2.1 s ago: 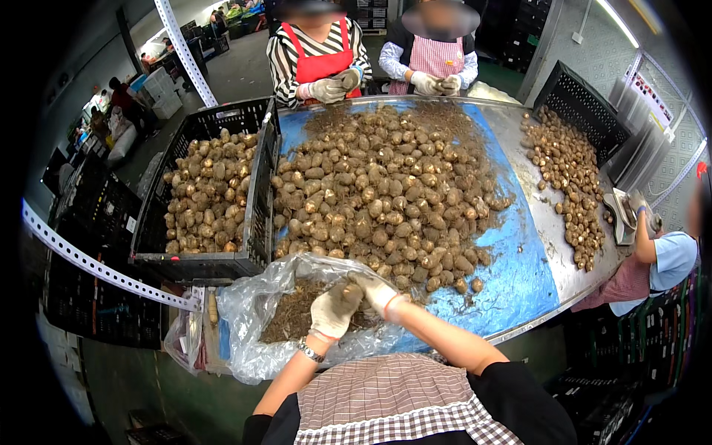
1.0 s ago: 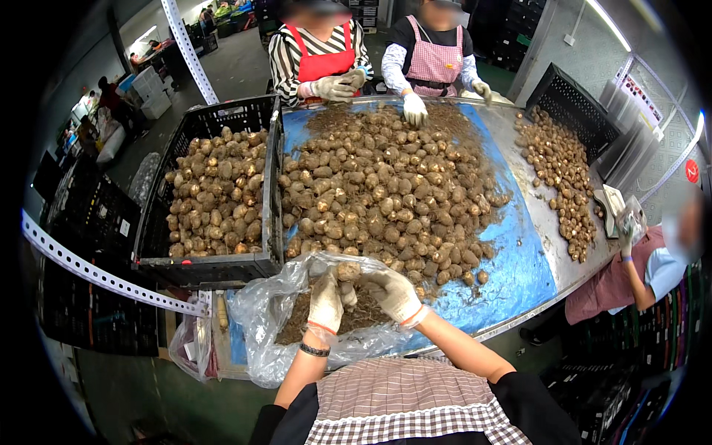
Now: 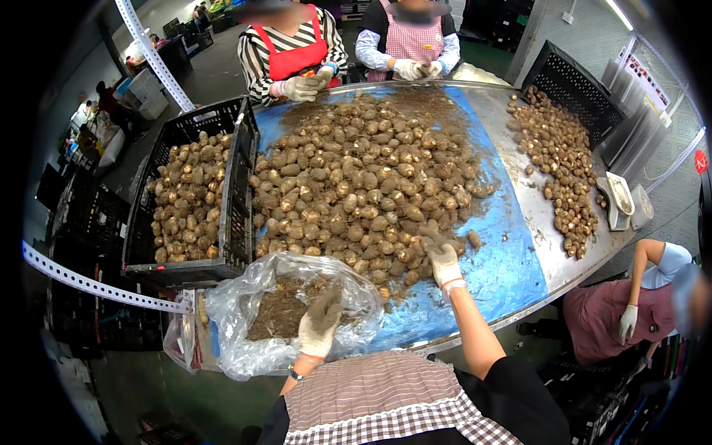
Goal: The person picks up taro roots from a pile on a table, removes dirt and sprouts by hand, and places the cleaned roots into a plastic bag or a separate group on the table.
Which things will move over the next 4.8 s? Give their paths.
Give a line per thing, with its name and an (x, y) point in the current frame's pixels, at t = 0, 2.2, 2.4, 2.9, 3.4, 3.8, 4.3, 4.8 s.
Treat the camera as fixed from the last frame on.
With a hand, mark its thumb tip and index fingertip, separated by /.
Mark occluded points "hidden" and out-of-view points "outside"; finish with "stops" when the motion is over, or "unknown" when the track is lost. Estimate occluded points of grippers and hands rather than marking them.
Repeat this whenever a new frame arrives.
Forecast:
brown taro root: hidden (407, 253) (397, 252) (331, 284) (453, 216) hidden hidden hidden
oval brown taro root: (474, 239) (474, 239) (474, 239) (474, 239) (474, 239) (479, 236) (347, 282) (313, 278)
left hand: (341, 314)/(334, 297) (316, 297)/(315, 288) (330, 296)/(323, 275) (328, 293)/(333, 280) (320, 309)/(312, 281) (330, 307)/(330, 293) (350, 290)/(345, 271) (324, 284)/(327, 286)
right hand: (420, 247)/(419, 235) (422, 252)/(421, 235) (395, 258)/(395, 245) (326, 287)/(330, 268) (462, 234)/(449, 227) (472, 236)/(481, 227) (353, 280)/(347, 269) (319, 282)/(317, 271)

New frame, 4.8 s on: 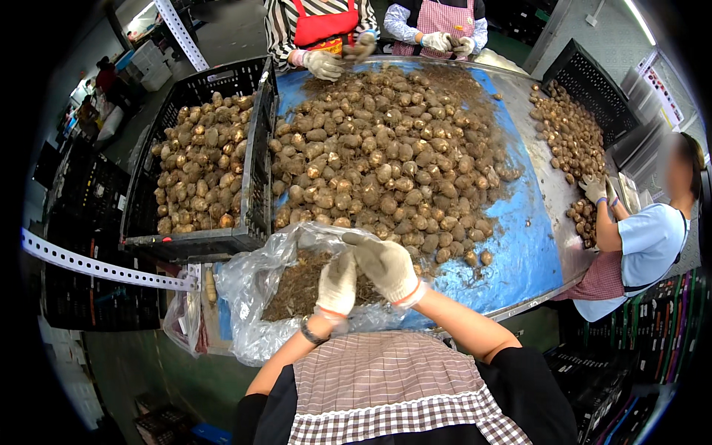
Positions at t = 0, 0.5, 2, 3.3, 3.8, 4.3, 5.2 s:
brown taro root: hidden hidden (456, 215) (374, 260) (368, 272) (415, 254) hidden
left hand: (358, 258)/(358, 261) (348, 260)/(349, 250) (362, 279)/(358, 265) (334, 255)/(334, 240) (337, 253)/(340, 246) (337, 272)/(337, 267) (402, 280)/(394, 241)
right hand: (355, 256)/(351, 244) (369, 263)/(361, 243) (442, 224)/(444, 219) (370, 277)/(364, 250) (374, 288)/(363, 258) (415, 260)/(408, 254) (405, 279)/(391, 246)

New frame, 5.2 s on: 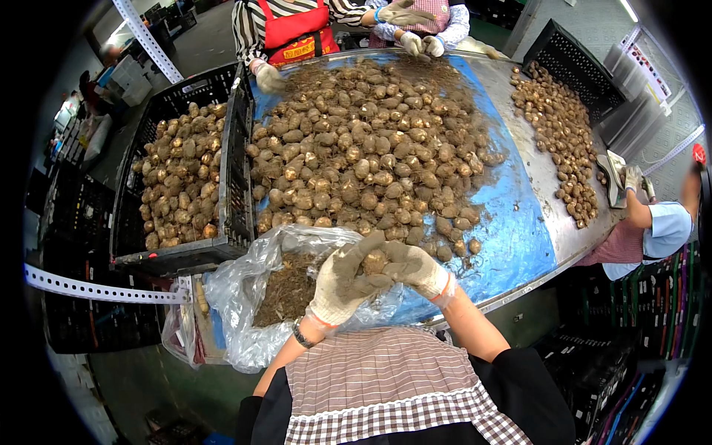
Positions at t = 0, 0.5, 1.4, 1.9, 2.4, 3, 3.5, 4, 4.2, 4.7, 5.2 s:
brown taro root: (375, 263) (360, 260) (355, 290) (537, 175) hidden hidden hidden hidden hidden hidden hidden
brown taro root: hidden hidden hidden hidden (392, 259) (356, 262) (351, 259) (353, 258) (346, 255) (349, 258) (367, 261)
left hand: (383, 277)/(371, 238) (332, 268)/(328, 256) (355, 282)/(360, 269) (316, 280)/(308, 263) (376, 287)/(365, 242) (297, 266)/(300, 251) (319, 264)/(315, 248) (361, 273)/(351, 246) (347, 261)/(346, 241) (337, 254)/(347, 242) (316, 244)/(306, 228)
right hand: (387, 276)/(371, 243) (382, 259)/(346, 254) (369, 291)/(346, 277) (466, 239)/(469, 221) (406, 270)/(392, 249) (369, 268)/(351, 260) (362, 259)/(341, 253) (370, 245)/(349, 248) (364, 247)/(345, 252) (360, 256)/(343, 249) (370, 272)/(359, 246)

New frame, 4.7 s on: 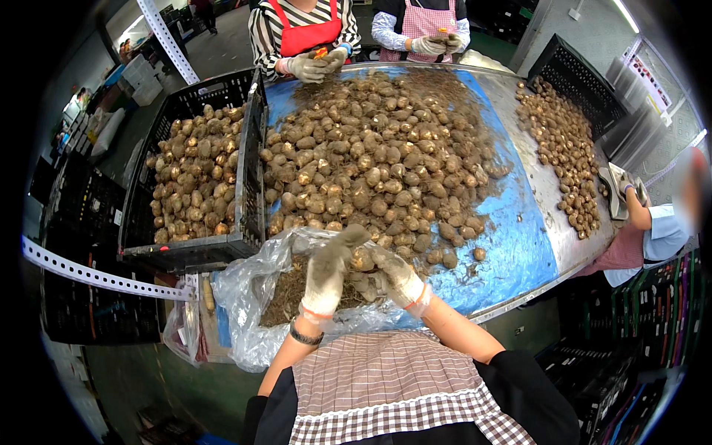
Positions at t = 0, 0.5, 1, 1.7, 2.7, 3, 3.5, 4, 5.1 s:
brown taro root: (362, 258) (378, 263) hidden hidden hidden hidden hidden hidden hidden
small round taro root: (478, 254) (478, 254) (477, 253) (361, 269) (352, 267) (367, 264) hidden hidden hidden
left hand: (352, 253)/(361, 243) (330, 244)/(321, 228) (307, 277)/(305, 263) (354, 264)/(355, 252) (330, 246)/(331, 245) (308, 264)/(303, 250) (375, 271)/(390, 245) (352, 301)/(363, 285) (340, 284)/(350, 272)
right hand: (372, 257)/(355, 251) (381, 274)/(371, 249) (473, 255)/(479, 241) (372, 267)/(358, 254) (363, 260)/(353, 247) (376, 259)/(364, 249) (433, 266)/(427, 251) (415, 257)/(414, 249) (425, 221)/(418, 204)

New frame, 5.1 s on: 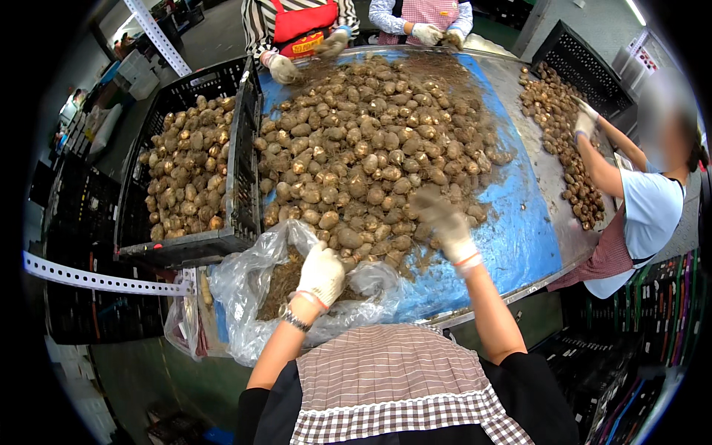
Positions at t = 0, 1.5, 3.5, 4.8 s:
left hand: (339, 274)/(350, 262) (345, 314)/(350, 300) (359, 264)/(356, 251) (336, 249)/(331, 228)
right hand: (426, 210)/(419, 192) (335, 265)/(320, 254) (373, 208)/(367, 186) (342, 200)/(339, 192)

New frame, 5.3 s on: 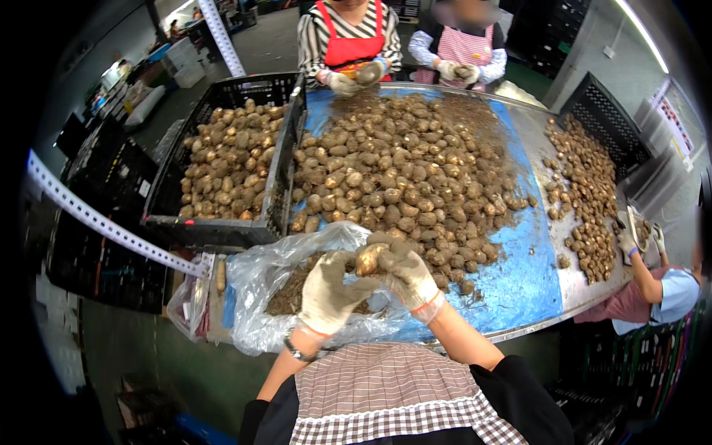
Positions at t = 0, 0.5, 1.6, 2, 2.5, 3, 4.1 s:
elongated taro root: (369, 259) (333, 264) (334, 266) (351, 259) (335, 287) (487, 222) hidden
left hand: (368, 280)/(358, 264) (328, 285)/(329, 277) (328, 271)/(327, 265) (342, 294)/(339, 288) (324, 301)/(340, 292) (331, 294)/(327, 283) (367, 283)/(354, 252)
right hand: (384, 255)/(371, 240) (338, 275)/(327, 269) (352, 261)/(338, 259) (353, 260)/(348, 254) (341, 276)/(324, 270) (481, 240)/(471, 236) (363, 261)/(361, 245)

